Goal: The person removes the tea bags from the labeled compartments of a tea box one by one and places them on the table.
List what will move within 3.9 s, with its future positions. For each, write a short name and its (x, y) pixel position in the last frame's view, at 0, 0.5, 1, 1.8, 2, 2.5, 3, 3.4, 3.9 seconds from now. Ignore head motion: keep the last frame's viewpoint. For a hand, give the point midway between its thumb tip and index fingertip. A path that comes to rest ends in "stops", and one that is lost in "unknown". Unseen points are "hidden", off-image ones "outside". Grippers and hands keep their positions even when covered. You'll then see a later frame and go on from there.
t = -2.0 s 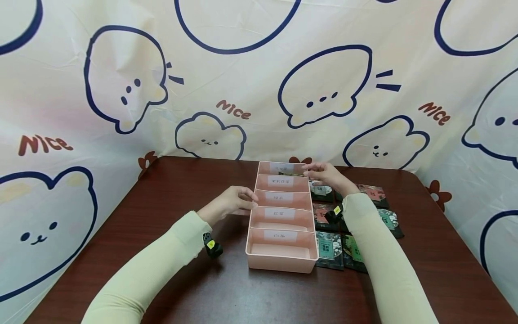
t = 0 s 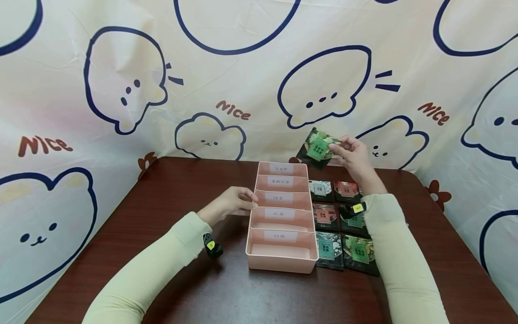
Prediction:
green and black tea bag packet: (318, 148) (353, 166) (377, 213) (406, 253) (404, 255) (399, 255) (397, 256) (397, 256) hidden
right hand: (328, 145) (362, 159) (382, 202) (403, 239) (400, 242) (397, 243) stops

